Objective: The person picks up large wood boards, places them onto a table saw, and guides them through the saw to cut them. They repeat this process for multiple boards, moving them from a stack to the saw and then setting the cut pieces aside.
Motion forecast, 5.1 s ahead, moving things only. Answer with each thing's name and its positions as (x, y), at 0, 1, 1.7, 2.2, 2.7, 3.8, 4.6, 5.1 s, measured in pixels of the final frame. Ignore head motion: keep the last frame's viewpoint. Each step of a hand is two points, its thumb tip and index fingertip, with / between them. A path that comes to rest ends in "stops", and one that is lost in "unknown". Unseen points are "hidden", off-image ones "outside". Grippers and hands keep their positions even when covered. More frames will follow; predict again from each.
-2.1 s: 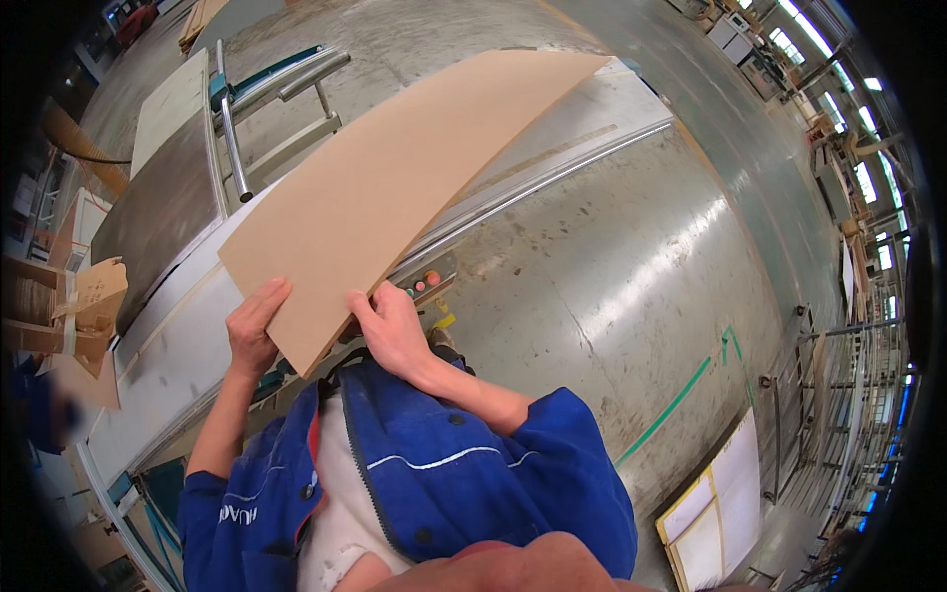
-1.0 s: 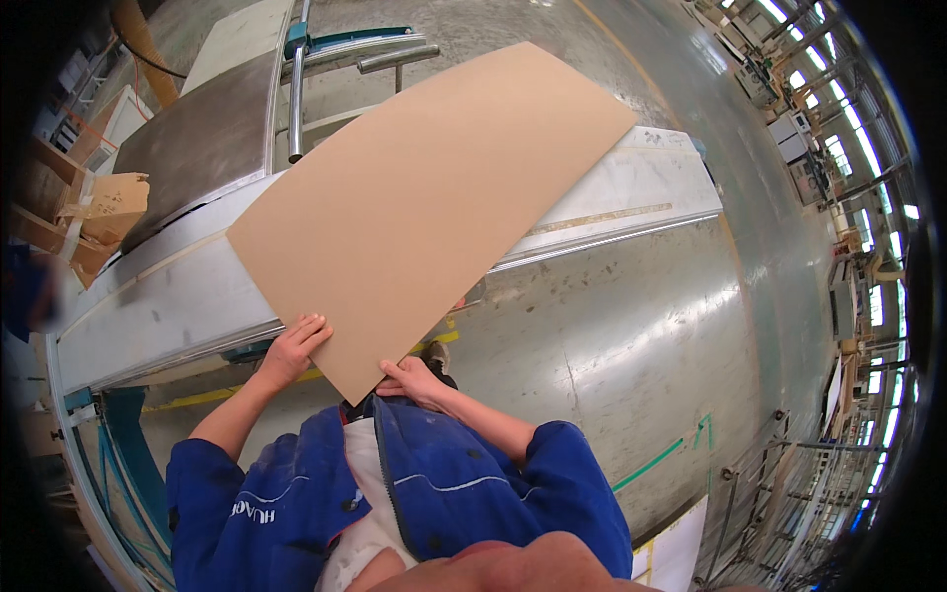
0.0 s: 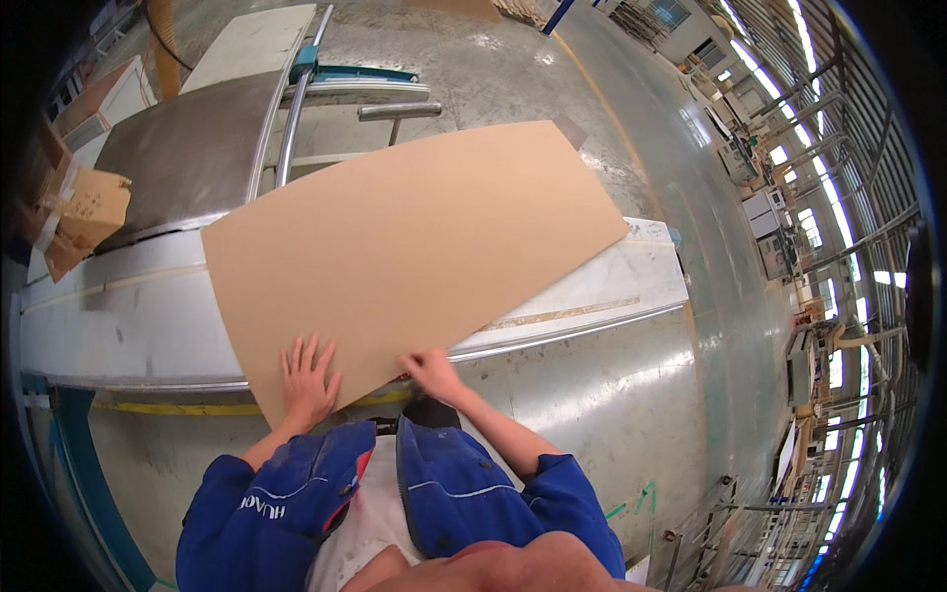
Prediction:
large tan fibreboard panel: (414, 252) (471, 222) (470, 241) (473, 297) (452, 321) (486, 316) (509, 312) (502, 330)
narrow dark brown board: (570, 135) (570, 135) (570, 135) (570, 135) (570, 135) (648, 282) (663, 288) (677, 292)
left hand: (337, 378)/(330, 346) (331, 396)/(305, 407) (337, 426)/(340, 417) (320, 431)/(326, 443) (400, 438)/(398, 435) (481, 417)/(480, 398) (543, 392)/(545, 377) (523, 408)/(519, 392)
right hand: (402, 363)/(407, 363) (563, 149)/(561, 161) (585, 160)/(576, 166) (685, 208)/(669, 208) (644, 243)/(632, 243) (712, 300)/(701, 298) (686, 305)/(686, 316) (647, 297)/(655, 272)

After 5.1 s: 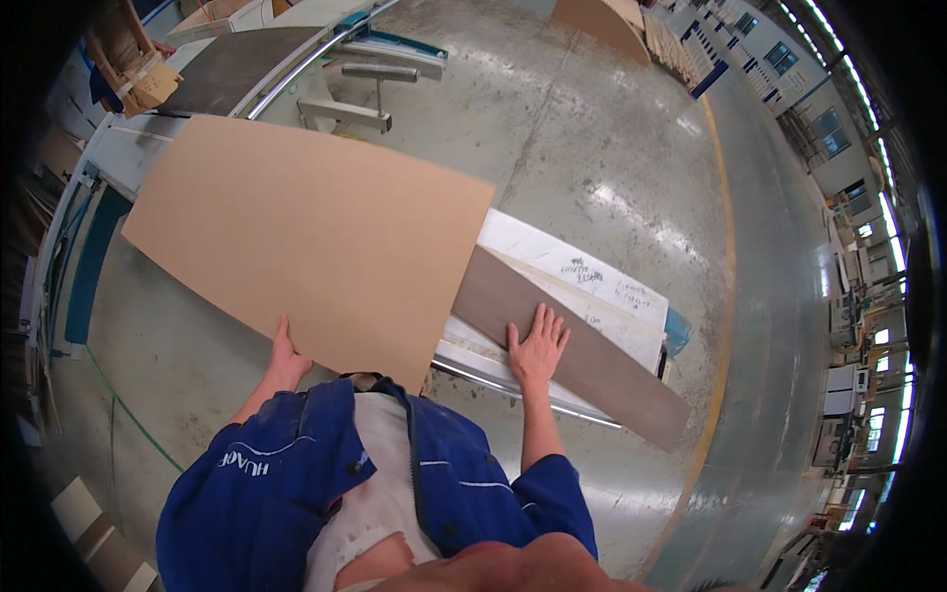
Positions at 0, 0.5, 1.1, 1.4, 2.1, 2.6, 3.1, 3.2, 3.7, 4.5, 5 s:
large tan fibreboard panel: (311, 244) (298, 236) (276, 227) (284, 232) (300, 236) (301, 233) (286, 219) (282, 222) (280, 206) (208, 159) (208, 134)
narrow dark brown board: (570, 349) (591, 331) (589, 331) (589, 331) (589, 331) (589, 331) (589, 331) (589, 331) hidden hidden hidden
white sliding saw table: (473, 348) (473, 348) (394, 326) (400, 302) (420, 280) (428, 289) (457, 311) (444, 296) (159, 152) (226, 156) (226, 156)
left hand: (283, 311)/(303, 307) (266, 306)/(284, 301) (266, 298)/(281, 300) (237, 288)/(238, 303) (239, 288)/(253, 302) (246, 295)/(260, 309) (257, 288)/(267, 299) (243, 273)/(251, 279) (257, 268)/(263, 269) (208, 216)/(192, 211) (207, 181)/(193, 178)
right hand: (514, 327)/(548, 306) (595, 350)/(616, 329) (566, 353)/(588, 362) (565, 361)/(584, 365) (568, 368)/(585, 373) (571, 369)/(588, 374) (575, 365)/(582, 364) (541, 348)/(548, 352) (472, 299)/(479, 309) (293, 241)/(299, 244) (278, 193)/(285, 190)

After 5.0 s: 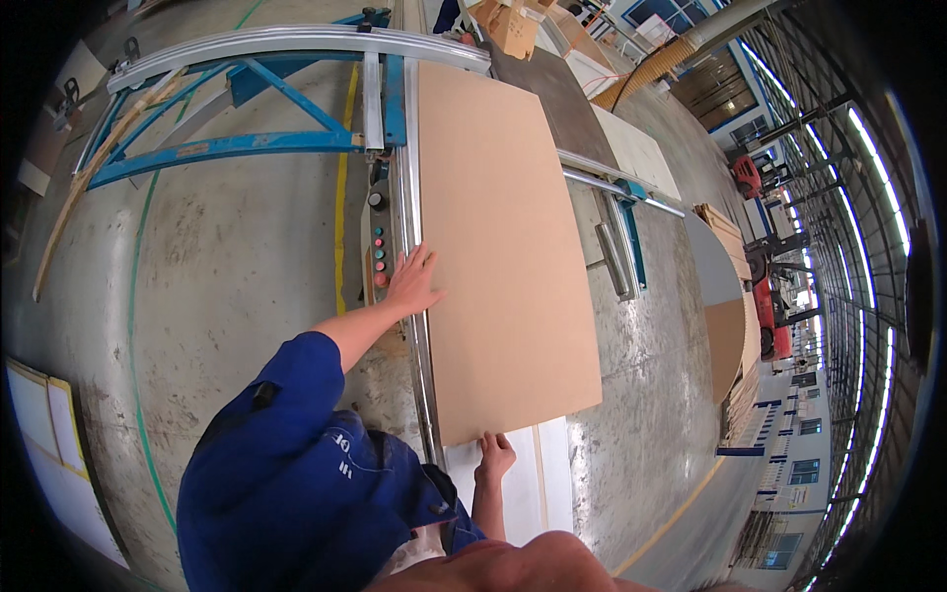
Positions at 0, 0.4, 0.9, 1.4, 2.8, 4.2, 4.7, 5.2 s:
large tan fibreboard panel: (503, 244) (513, 243) (515, 236) (514, 238) (507, 207) (485, 108) (472, 80) (461, 49)
white sliding saw table: (525, 466) (525, 466) (525, 466) (525, 466) (526, 354) (454, 179) (451, 118) (446, 75)
left hand: (441, 292)/(431, 253) (458, 286)/(447, 247) (458, 277)/(444, 241) (456, 278)/(444, 240) (436, 220)/(425, 195) (397, 174)/(391, 188) (393, 128)/(387, 142) (390, 92)/(384, 105)
right hand: (485, 433)/(489, 427) (507, 417)/(507, 415) (515, 419)/(526, 416) (459, 404)/(478, 374) (455, 343)/(469, 315) (435, 168)/(444, 150) (428, 120)/(436, 106) (421, 86)/(430, 76)

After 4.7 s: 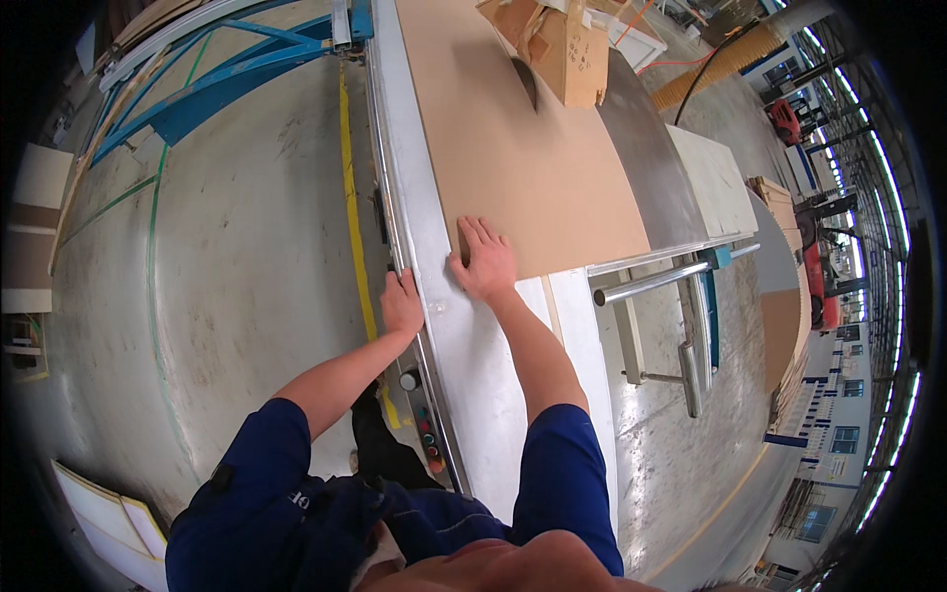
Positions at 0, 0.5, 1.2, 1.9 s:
large tan fibreboard panel: (511, 126) (482, 65) (458, 27) (433, 7)
white sliding saw table: (503, 340) (477, 257) (473, 166) (476, 282)
left hand: (407, 269)/(403, 284) (388, 191)/(384, 209) (380, 112)/(376, 127) (363, 78)/(358, 97)
right hand: (458, 254)/(467, 220) (434, 175)/(445, 147) (425, 100)/(432, 86) (409, 398)/(430, 393)

